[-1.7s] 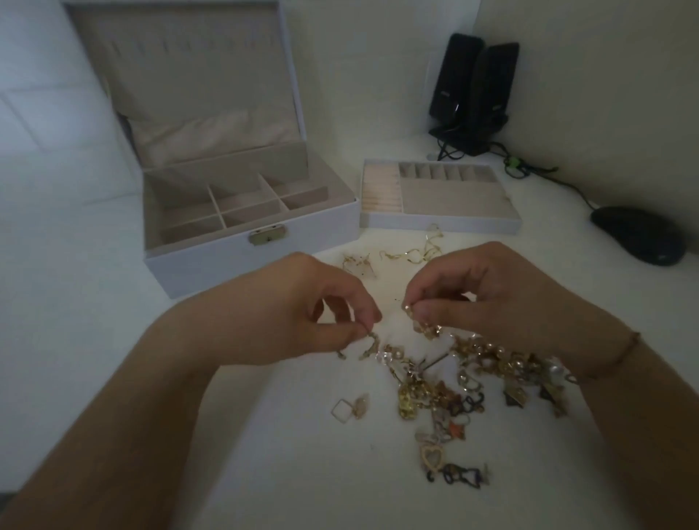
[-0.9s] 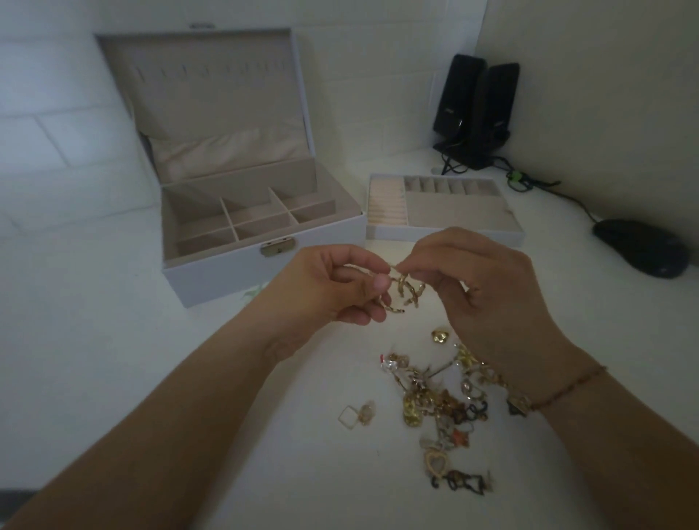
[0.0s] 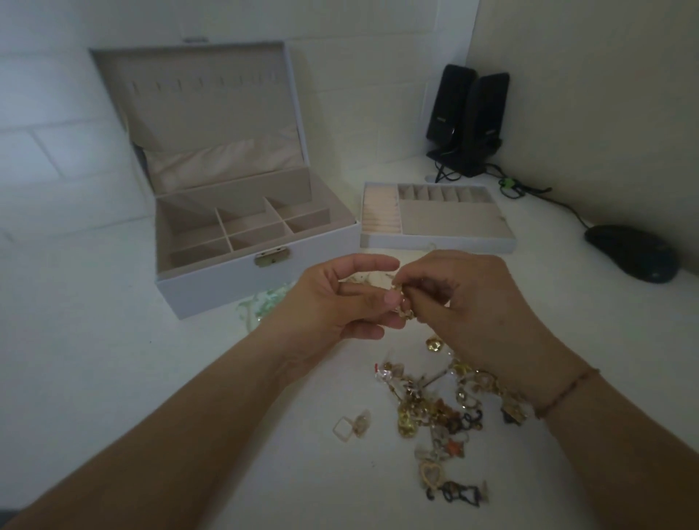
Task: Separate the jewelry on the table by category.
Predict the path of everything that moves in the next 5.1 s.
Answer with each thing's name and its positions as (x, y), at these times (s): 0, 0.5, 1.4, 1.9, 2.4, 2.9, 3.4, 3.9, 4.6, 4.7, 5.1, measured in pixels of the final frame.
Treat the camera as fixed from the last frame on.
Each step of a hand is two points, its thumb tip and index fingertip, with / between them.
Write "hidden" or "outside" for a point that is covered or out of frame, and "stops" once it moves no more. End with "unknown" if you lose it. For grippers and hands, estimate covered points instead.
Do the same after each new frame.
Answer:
gold twisted hoop earring: (402, 303) (478, 271) stops
gold twisted hoop earring: (405, 303) (479, 271) stops
white round stud earring: hidden (463, 347) (463, 347) (463, 347) (463, 347) (464, 349) (470, 323) hidden hidden hidden hidden
white round stud earring: hidden hidden hidden hidden hidden hidden hidden hidden (464, 397) (462, 381) hidden
left hand: (399, 298)/(403, 268) (373, 259)/(393, 262) (438, 396)/(447, 350) (431, 357)/(438, 340) (458, 321)/(444, 327) (456, 347)/(459, 341) (449, 351)/(453, 350) (427, 319)/(424, 324) (417, 298)/(413, 303) (415, 296)/(413, 303) (424, 304)/(422, 311)
right hand: (404, 287)/(391, 283) (477, 263)/(485, 264) (473, 359)/(465, 347) (525, 368)/(502, 344) (513, 354)/(502, 353) (477, 348)/(457, 327) (468, 327)/(466, 325) (476, 300)/(472, 308) (454, 391)/(466, 373) (461, 377)/(470, 374) (538, 254)/(546, 261)

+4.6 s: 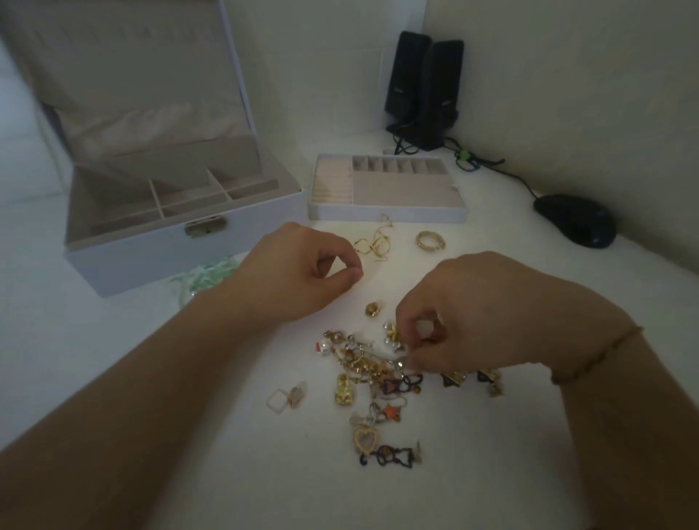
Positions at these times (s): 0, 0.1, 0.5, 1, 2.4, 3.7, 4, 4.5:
white round stud earring: (403, 362) (401, 346) hidden hidden (484, 236) stops
flower earring with pearl drops: hidden hidden (464, 332) (464, 332) (464, 332) (404, 297) (390, 287) (370, 268)
left hand: (360, 264)/(358, 272) (358, 263)/(358, 271) (367, 271)/(367, 279) (368, 268)/(366, 279) (380, 276)/(377, 283) (413, 280)/(409, 275) (401, 264)/(401, 263) (376, 241)/(382, 222)
right hand: (391, 355)/(406, 338) (399, 341)/(409, 338) (486, 221)/(494, 228) (471, 225)/(465, 229) (460, 304)/(474, 317) (405, 245)/(404, 261) (397, 249)/(396, 250) (402, 330)/(391, 323)

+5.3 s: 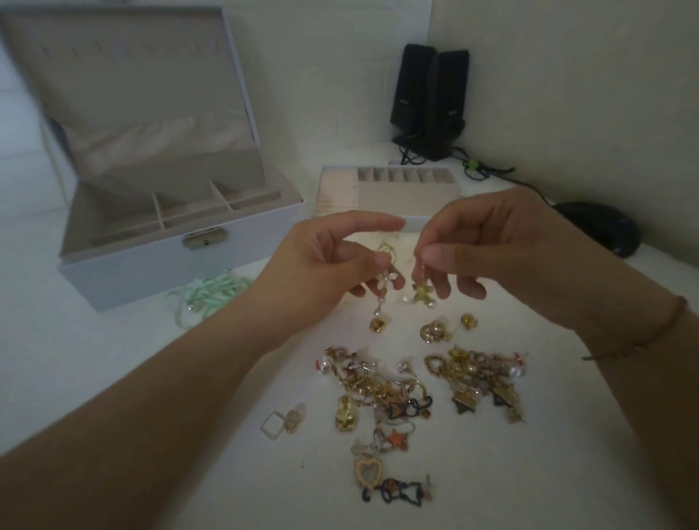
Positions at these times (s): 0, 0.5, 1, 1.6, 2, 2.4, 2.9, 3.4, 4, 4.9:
flower earring with pearl drops: (384, 281) (393, 292) (393, 307) (393, 286) (402, 276) (427, 271) (486, 266) (516, 264) (534, 244) (534, 244)
flower earring with pearl drops: (422, 293) (411, 291) (418, 291) (424, 264) (415, 283) (432, 276) (551, 236) (549, 245) (547, 253) hidden
left hand: (392, 259)/(405, 225) (405, 268)/(412, 212) (405, 279)/(409, 196) (408, 270)/(399, 208) (399, 265)/(394, 200) (390, 288)/(411, 208) (379, 280)/(399, 271) (378, 279)/(401, 271) (377, 282)/(399, 272) (383, 333)/(413, 306)
right hand: (429, 262)/(418, 265) (406, 256)/(403, 263) (397, 253)/(393, 268) (413, 233)/(414, 236) (391, 255)/(403, 256) (423, 230)/(426, 245) (542, 206)/(541, 216) (508, 262)/(515, 262) (552, 232)/(530, 221) (483, 272)/(464, 253)

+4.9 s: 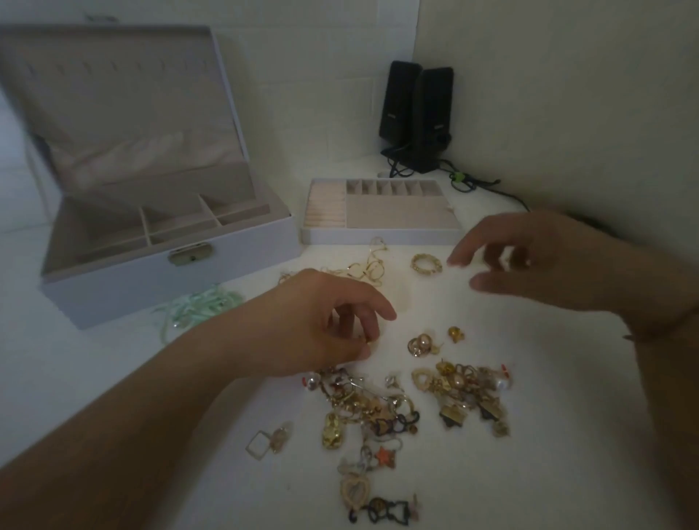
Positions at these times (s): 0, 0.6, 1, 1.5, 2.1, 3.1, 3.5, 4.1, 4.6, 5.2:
gold round stud earring: (368, 339) (368, 339) (368, 339) (367, 357) (360, 347) hidden hidden hidden hidden (395, 364)
pearl heart earring: (423, 378) (423, 378) (423, 378) (423, 378) (423, 378) (423, 378) (423, 378) (425, 383) (409, 338) (373, 295)
left hand: (371, 346)/(400, 319) (360, 342)/(399, 329) (348, 326)/(391, 315) (371, 354)/(383, 348) (341, 310)/(361, 314) (383, 310)/(378, 320) (375, 319)/(344, 328) (361, 341)/(350, 344) (371, 364)/(375, 364) (379, 293)/(369, 310)
right hand: (469, 284)/(450, 265) (419, 322)/(405, 319) (424, 338)/(401, 328) (409, 361)/(403, 349) (359, 354)/(343, 336) (460, 318)/(447, 306) (450, 341)/(444, 329) (415, 422)/(406, 376) (406, 333)/(401, 321) (402, 301)/(404, 299)

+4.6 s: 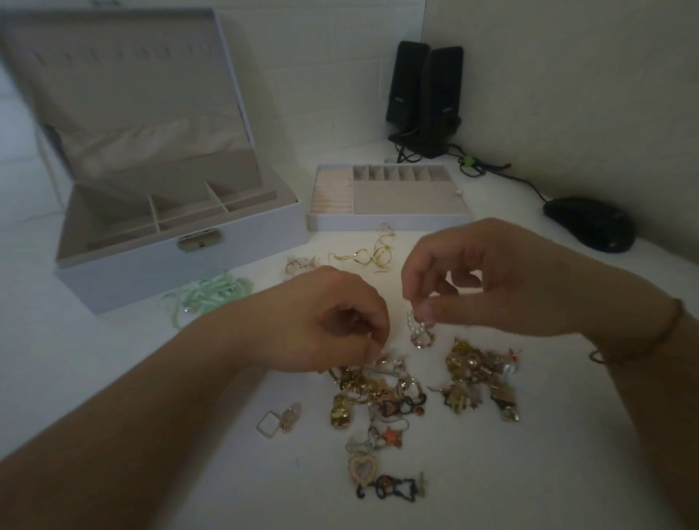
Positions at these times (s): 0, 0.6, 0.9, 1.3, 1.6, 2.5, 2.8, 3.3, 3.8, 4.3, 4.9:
pearl heart earring: (416, 322) (380, 280) (380, 281) (351, 244) (351, 245) (362, 265) (375, 276) (336, 273) (238, 352) (224, 364) hidden
pearl heart earring: (363, 469) (363, 469) (363, 469) (363, 469) (363, 469) (385, 304) (391, 260) (336, 282) (240, 354) (226, 366) hidden
pearl earring with red accent: (319, 363) (319, 363) (319, 363) (319, 363) (319, 363) (319, 363) (319, 363) (319, 363) (319, 364) (330, 352) (341, 339)
left hand: (378, 348)/(382, 349) (386, 278)/(376, 295) (387, 270)/(363, 296) (354, 242)/(347, 255) (351, 247)/(346, 253) (359, 266)/(370, 257) (364, 267)/(382, 261) (333, 270)/(342, 267) (226, 349)/(243, 346) (219, 338)/(235, 319) (349, 357)/(352, 331)
right hand: (413, 317)/(407, 304) (409, 285)/(411, 284) (421, 330)/(403, 318) (383, 404)/(356, 379) (386, 425)/(340, 386) (349, 346)/(329, 347) (388, 246)/(387, 231) (376, 260)/(370, 241) (315, 377)/(300, 359) (313, 359)/(313, 352) (428, 296)/(414, 293)

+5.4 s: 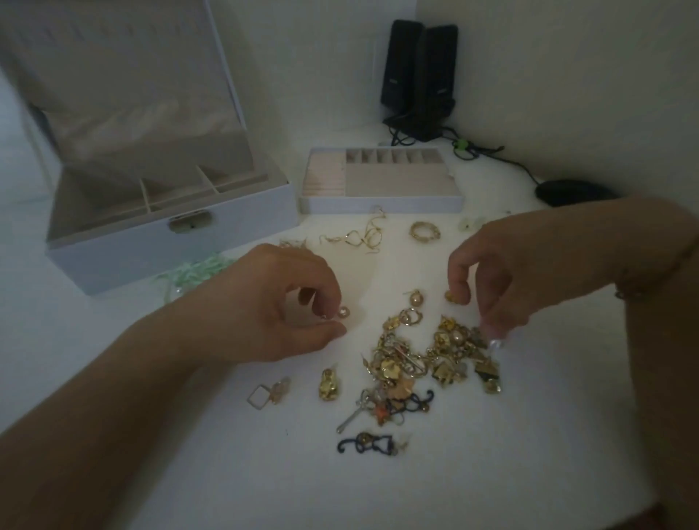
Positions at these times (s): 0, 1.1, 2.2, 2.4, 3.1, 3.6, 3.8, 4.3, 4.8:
pearl earring with red accent: (331, 318) (305, 282) (311, 302) (308, 291) (303, 285) (314, 290) (315, 291) (300, 278) (298, 283)
pearl earring with red accent: (495, 343) (505, 354) hidden hidden (318, 291) stops
left hand: (343, 327)/(334, 317) (298, 283)/(337, 277) (303, 306)/(301, 282) (305, 295)/(300, 279) (293, 289)/(293, 283) (307, 292)/(306, 275) (315, 298)/(308, 285) (285, 266)/(308, 272) (282, 281)/(307, 291)
right hand: (482, 344)/(461, 311) (496, 351)/(497, 318) (307, 268)/(308, 263) (310, 268)/(319, 269) (304, 268)/(307, 279) (326, 269)/(303, 270) (324, 275)/(304, 276) (320, 288)/(308, 281) (320, 285)/(304, 284)

